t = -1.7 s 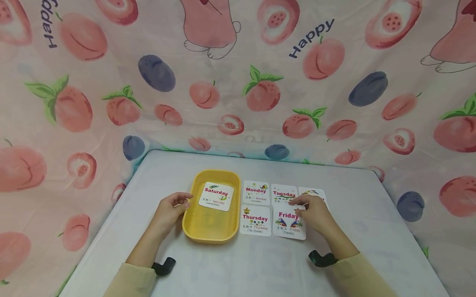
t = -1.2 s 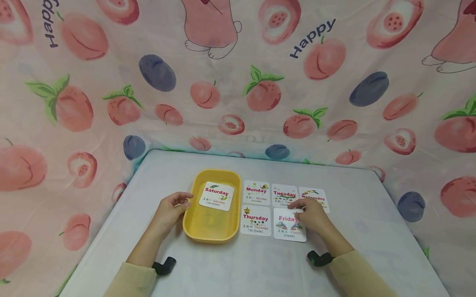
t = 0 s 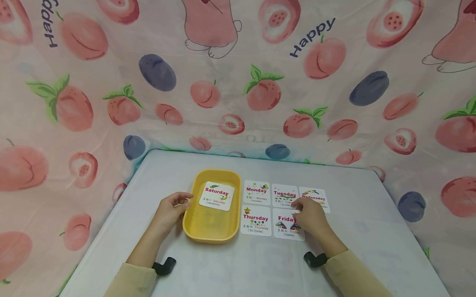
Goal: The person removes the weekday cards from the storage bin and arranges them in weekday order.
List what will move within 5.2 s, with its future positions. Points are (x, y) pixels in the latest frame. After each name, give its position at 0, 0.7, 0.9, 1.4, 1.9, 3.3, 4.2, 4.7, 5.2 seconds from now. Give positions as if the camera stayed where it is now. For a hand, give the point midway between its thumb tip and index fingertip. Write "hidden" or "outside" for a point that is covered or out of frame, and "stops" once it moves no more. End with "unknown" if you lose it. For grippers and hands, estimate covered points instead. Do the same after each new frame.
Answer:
right hand: (294, 211) (292, 204) (289, 201) (278, 194) (263, 193) (226, 181) (209, 186) (210, 189) (214, 190)

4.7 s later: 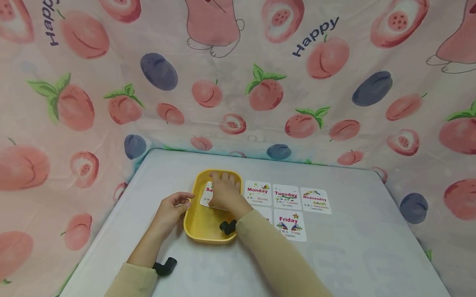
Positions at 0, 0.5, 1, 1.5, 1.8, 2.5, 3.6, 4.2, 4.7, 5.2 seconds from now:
Saturday card: (212, 196) (212, 196) (213, 197) (212, 195) (213, 193) (212, 191) (217, 191) (235, 192) (254, 197) (277, 206)
right hand: (211, 189) (214, 190) (214, 194) (212, 192) (212, 187) (214, 181) (222, 178) (240, 179) (259, 184) (282, 193)

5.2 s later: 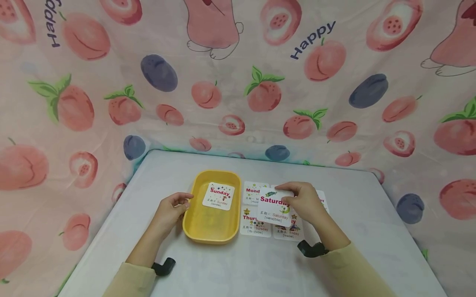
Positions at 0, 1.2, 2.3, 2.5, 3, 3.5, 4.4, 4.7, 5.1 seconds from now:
Saturday card: (275, 206) (316, 225) (321, 228) stops
right hand: (280, 194) (317, 211) (322, 216) (323, 216) (324, 216) (316, 208) (286, 192) (273, 187) (264, 184)

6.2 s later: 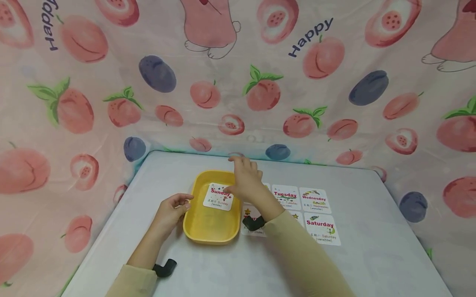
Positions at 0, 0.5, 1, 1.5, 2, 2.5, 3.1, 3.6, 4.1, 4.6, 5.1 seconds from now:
Sunday card: (219, 196) (219, 196) (219, 196) (219, 196) (208, 196) (208, 193) (208, 191) (208, 190) (207, 189) (206, 186) (212, 185)
right hand: (227, 174) (214, 178) (209, 185) (215, 190) (217, 194) (217, 192) (217, 190) (217, 187) (217, 180) (217, 175) (225, 176)

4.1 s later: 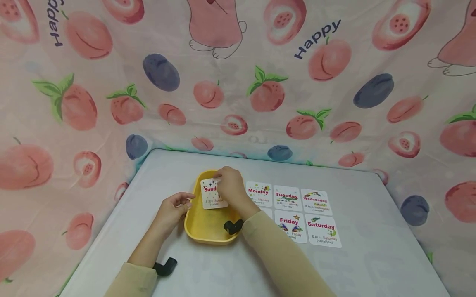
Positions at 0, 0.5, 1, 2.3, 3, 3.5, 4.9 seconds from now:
Sunday card: (214, 193) (213, 190) (220, 190) (259, 213) (262, 232) (260, 244) (256, 255)
right hand: (219, 180) (219, 175) (227, 177) (269, 200) (270, 218) (267, 228) (264, 242)

